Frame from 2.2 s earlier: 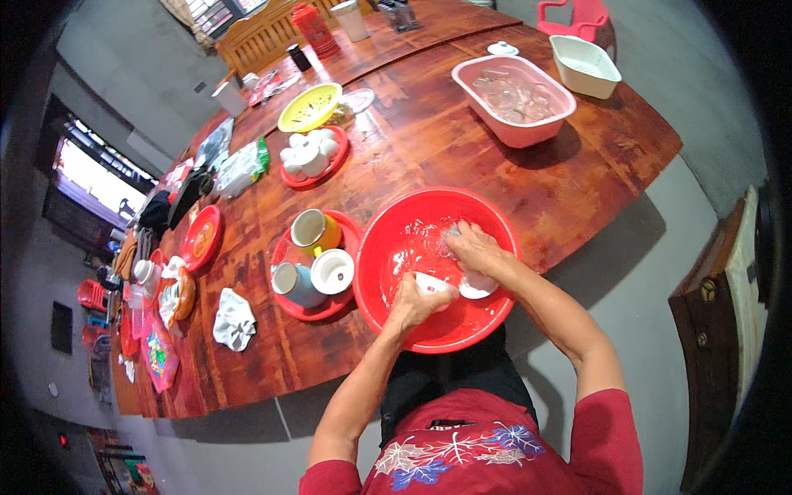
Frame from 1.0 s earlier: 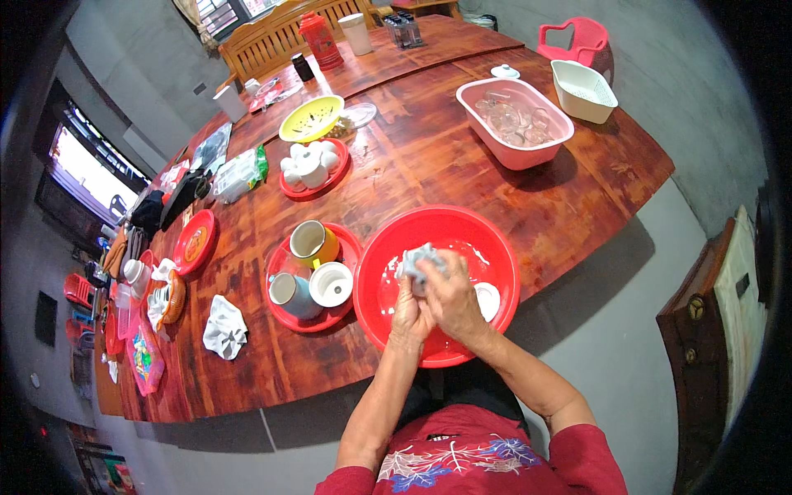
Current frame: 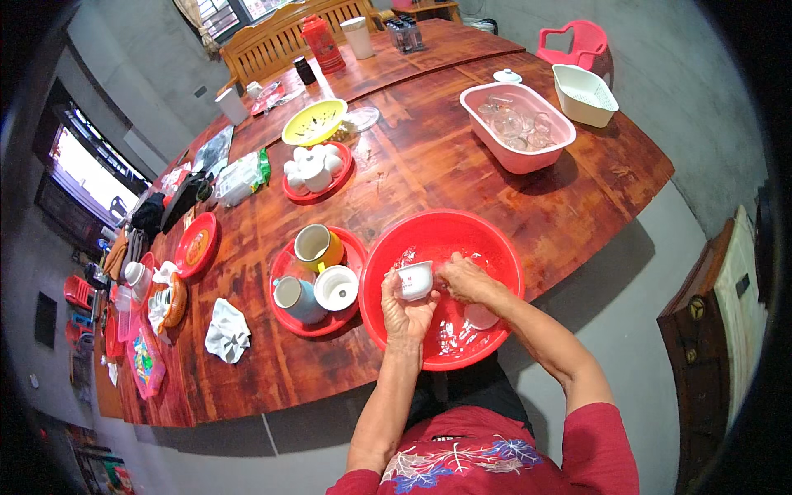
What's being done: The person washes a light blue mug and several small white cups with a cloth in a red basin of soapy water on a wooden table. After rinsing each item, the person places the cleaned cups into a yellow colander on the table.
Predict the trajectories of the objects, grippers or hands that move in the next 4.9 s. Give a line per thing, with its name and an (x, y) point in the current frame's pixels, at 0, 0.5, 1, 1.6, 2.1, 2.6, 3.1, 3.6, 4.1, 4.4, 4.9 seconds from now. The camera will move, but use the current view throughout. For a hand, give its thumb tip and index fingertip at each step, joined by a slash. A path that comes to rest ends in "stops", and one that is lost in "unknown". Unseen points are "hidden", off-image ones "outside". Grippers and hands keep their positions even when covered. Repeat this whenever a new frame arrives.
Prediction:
grey dishcloth: (443, 285) (411, 282) (442, 280) (421, 286) (441, 258) (439, 281) (416, 290) (408, 281) (400, 270) (451, 238) (412, 292)
white tea bowl: (415, 280) (414, 285) (413, 291) (418, 298) (419, 292) (413, 285) (410, 293) (410, 294) (413, 290) (415, 288) (420, 276)
left hand: (387, 269)/(405, 264) (379, 278)/(410, 268) (383, 277)/(415, 270) (410, 275)/(419, 273) (389, 274)/(409, 271) (385, 271)/(406, 266) (386, 270)/(408, 271) (393, 270)/(406, 271) (382, 277)/(405, 266) (388, 270)/(404, 268) (397, 287)/(413, 276)
right hand: (446, 281)/(445, 278) (424, 299)/(418, 282) (446, 301)/(447, 284) (425, 312)/(428, 310) (443, 250)/(437, 249) (449, 296)/(437, 281) (426, 309)/(427, 303) (418, 308)/(421, 305) (397, 291)/(394, 277) (450, 253)/(451, 249) (421, 314)/(408, 301)

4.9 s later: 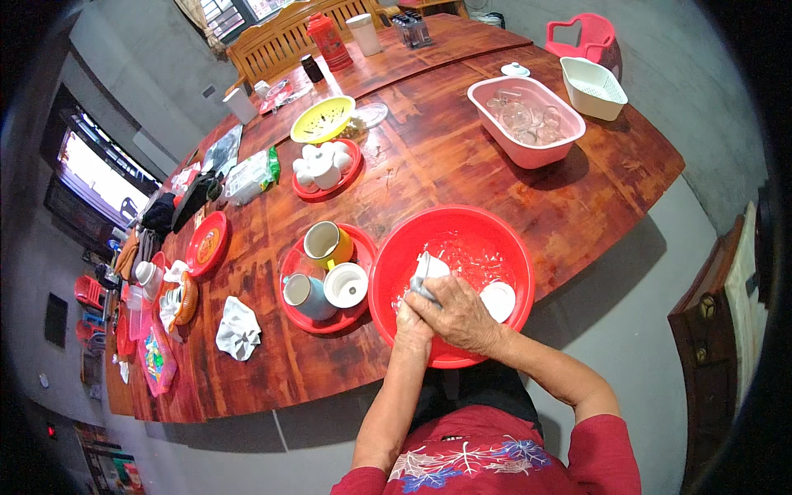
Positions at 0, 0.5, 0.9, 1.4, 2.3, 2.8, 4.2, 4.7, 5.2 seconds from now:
grey dishcloth: (422, 288) (438, 243) (450, 284) (416, 276) (455, 282) (467, 262) (460, 258) (458, 261) (447, 278)
white tea bowl: (431, 272) (433, 281) (414, 280) (415, 264) (341, 272) (345, 280) stops
white mug lid with knob: (496, 301) (496, 301) (496, 301) (496, 301) (496, 301) (496, 301) (496, 301) (461, 296) (425, 290)
left hand: (408, 284)/(423, 272) (431, 298)/(434, 265) (407, 275)/(405, 264) (392, 263)/(410, 250) (325, 273)/(319, 265) (329, 278)/(322, 259) (491, 326)/(483, 291) (488, 303)/(483, 294) (426, 283)/(426, 267)
right hand: (430, 310)/(417, 297) (442, 245)/(445, 244) (456, 284)/(446, 275) (423, 285)/(412, 274) (468, 291)/(460, 284) (475, 270)/(467, 262) (463, 263)/(464, 257) (463, 261)/(463, 255) (450, 281)/(447, 268)

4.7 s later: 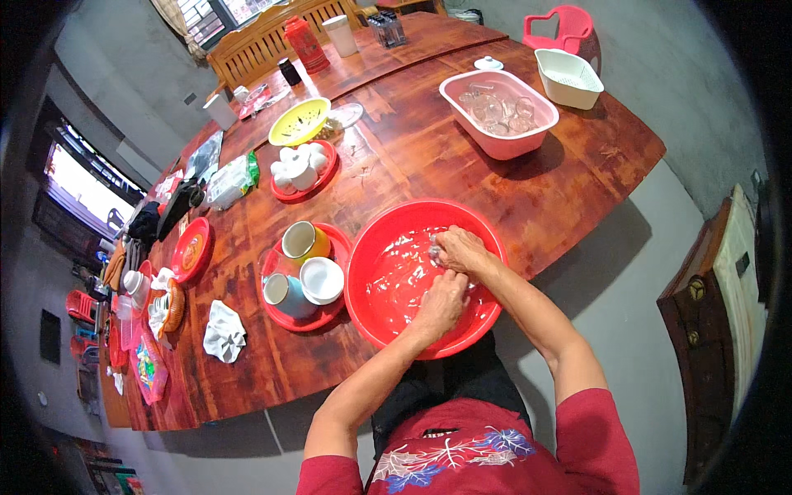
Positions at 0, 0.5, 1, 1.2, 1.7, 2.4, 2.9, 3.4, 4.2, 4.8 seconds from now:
grey dishcloth: (436, 254) (423, 270) (417, 242) (416, 251) (391, 266) (418, 284) (405, 242) (410, 269) (422, 249) (425, 260)
white mug lid with knob: (437, 287) (402, 274) (404, 262) (397, 269) (385, 270) (394, 276) (401, 274) (395, 271) (401, 270) (395, 285)
left hand: (467, 294)/(461, 285) (404, 276)/(403, 260) (410, 270)/(408, 261) (391, 266)/(397, 252) (387, 266)/(395, 250) (373, 266)/(382, 253) (389, 267)/(400, 256) (386, 267)/(393, 256) (385, 264)/(399, 249) (372, 265)/(399, 264)
right hand: (441, 253)/(441, 248) (426, 272)/(423, 260) (418, 241)/(417, 230) (419, 265)/(415, 246) (396, 279)/(395, 268) (426, 284)/(417, 275) (413, 246)/(416, 239) (416, 277)/(415, 266) (426, 262)/(424, 246) (430, 261)/(430, 251)

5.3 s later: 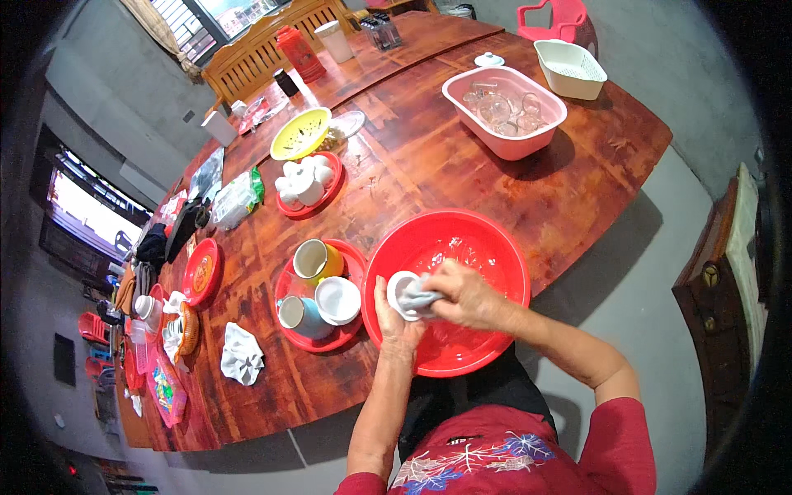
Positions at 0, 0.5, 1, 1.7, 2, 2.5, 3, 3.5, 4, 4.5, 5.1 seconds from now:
grey dishcloth: (418, 297) (405, 259) (410, 291) (403, 306) (405, 268) (439, 287) (472, 303) stops
white mug lid with knob: (403, 293) (414, 293) (409, 280) (404, 283) (422, 298) (450, 288) (447, 298) (418, 274) (391, 252) (317, 251) (319, 259)
left hand: (378, 279)/(406, 276) (382, 270)/(407, 257) (390, 268)/(413, 263) (373, 273)/(407, 263) (387, 270)/(413, 260) (468, 287)/(445, 268) (464, 305)/(439, 269) (434, 295)/(397, 265) (394, 259)/(377, 251) (317, 247)/(301, 248) (317, 255)/(301, 254)
right hand: (437, 308)/(425, 294) (421, 266)/(415, 256) (423, 298)/(417, 293) (418, 309)/(409, 298) (424, 273)/(417, 262) (476, 299)/(469, 293) (464, 282)/(457, 273) (434, 267)/(430, 265) (437, 249)/(432, 245) (458, 259)/(453, 259) (463, 260)/(459, 264)

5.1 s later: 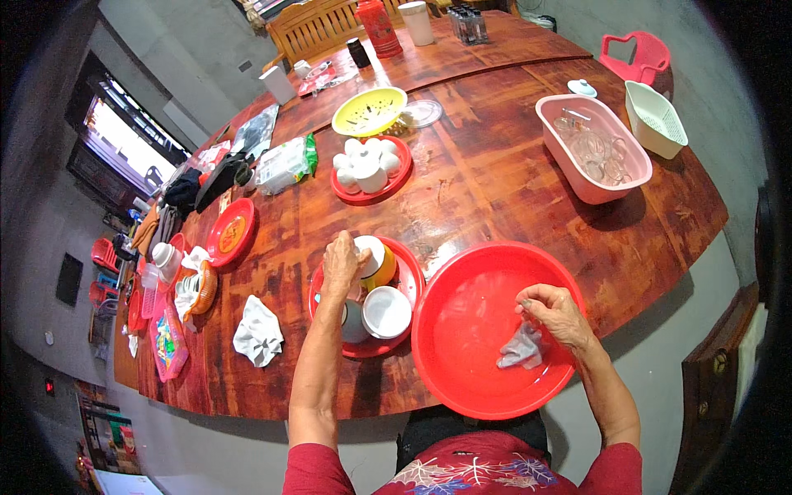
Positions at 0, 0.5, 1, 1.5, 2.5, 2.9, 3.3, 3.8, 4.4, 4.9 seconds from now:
white tea bowl: (386, 311) (386, 311) (386, 311) (386, 311) (490, 196) (511, 172) stops
white mug lid with knob: (368, 255) (371, 251) (365, 252) (365, 252) (464, 155) (483, 135) stops
red tray with blue and yellow mugs: (368, 297) (368, 297) (368, 297) (368, 291) (457, 200) (476, 179) stops
red patterned tea plate: (371, 170) (371, 170) (371, 170) (371, 170) (371, 170) (371, 170) (371, 170) (372, 184) (381, 281) (375, 328)
left hand: (366, 250)/(349, 245) (379, 237)/(361, 223) (305, 329)/(298, 323) (341, 328)/(334, 322) (430, 232)/(419, 228) (454, 208)/(447, 204) (368, 205)/(360, 195) (372, 222)/(367, 215) (368, 333)/(363, 325) (355, 379)/(352, 371)
right hand: (527, 302)/(520, 304) (517, 356)/(516, 345) (516, 355)/(517, 342) (518, 349)/(516, 341) (516, 350)/(514, 340) (516, 347)/(514, 340) (518, 348)/(512, 338) (519, 344)/(515, 337) (521, 342)/(522, 334) (540, 345)/(538, 336)

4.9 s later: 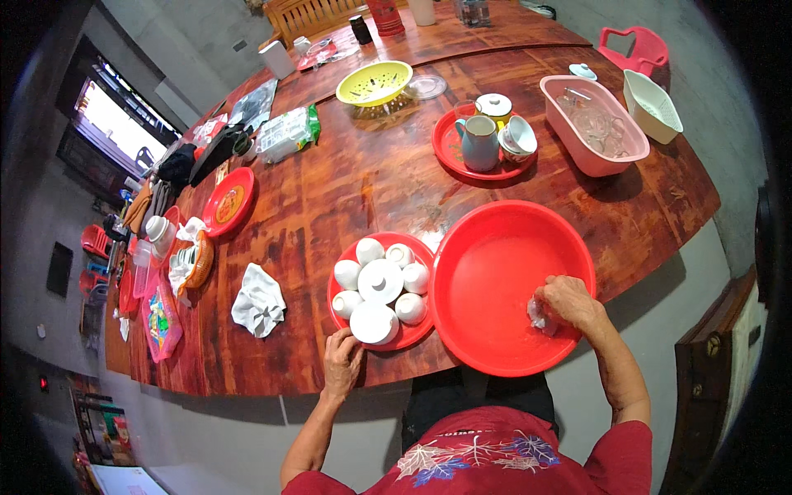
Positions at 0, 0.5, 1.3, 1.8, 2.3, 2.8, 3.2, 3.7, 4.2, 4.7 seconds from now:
white tea pitcher with strainer: (374, 323) (377, 325) (379, 325) (338, 327) (485, 288) (481, 280) (484, 261) (478, 273) stops
white lidded tea bowl: (380, 281) (380, 281) (375, 288) (367, 269) (500, 263) (508, 249) (512, 251) (516, 264) stops
left hand: (361, 346)/(359, 337) (393, 340)/(356, 311) (394, 328)/(363, 305) (356, 335)/(319, 309) (491, 298)/(472, 272) (488, 278)/(473, 266) (496, 276)/(479, 268) (456, 270)/(435, 242) (368, 311)/(342, 292) (371, 313)/(351, 295)
right hand: (547, 308)/(545, 300) (439, 293)/(418, 267) (396, 302)/(369, 270) (392, 297)/(373, 250) (508, 287)/(502, 254) (514, 256)/(519, 236) (515, 251)/(529, 237) (530, 258)/(540, 233) (404, 323)/(400, 314) (401, 325)/(401, 315)

